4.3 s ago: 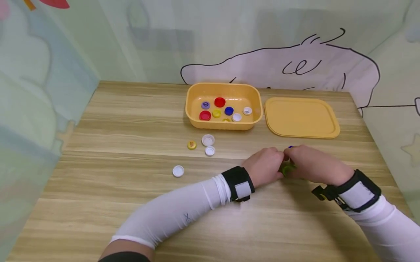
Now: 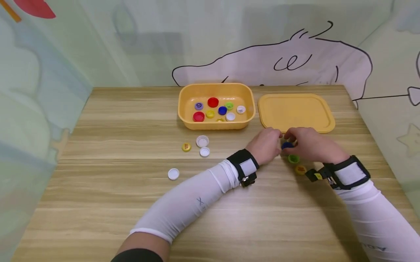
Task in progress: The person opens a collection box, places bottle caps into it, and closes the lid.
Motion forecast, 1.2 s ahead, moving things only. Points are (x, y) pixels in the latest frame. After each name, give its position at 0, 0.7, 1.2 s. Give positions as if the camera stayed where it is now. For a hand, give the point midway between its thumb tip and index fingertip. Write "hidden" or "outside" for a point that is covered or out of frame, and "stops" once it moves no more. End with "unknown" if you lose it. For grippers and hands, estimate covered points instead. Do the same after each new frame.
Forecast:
dark blue bottle cap: (287, 146) (281, 145) (283, 137)

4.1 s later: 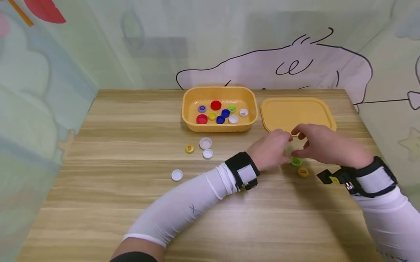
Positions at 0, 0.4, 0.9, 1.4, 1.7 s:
green bottle cap: (297, 162) (296, 157) (297, 157) (290, 144) (278, 125)
left hand: (293, 150) (294, 160) (294, 158) (289, 143) (280, 127)
right hand: (294, 146) (295, 157) (295, 160) (291, 146) (283, 130)

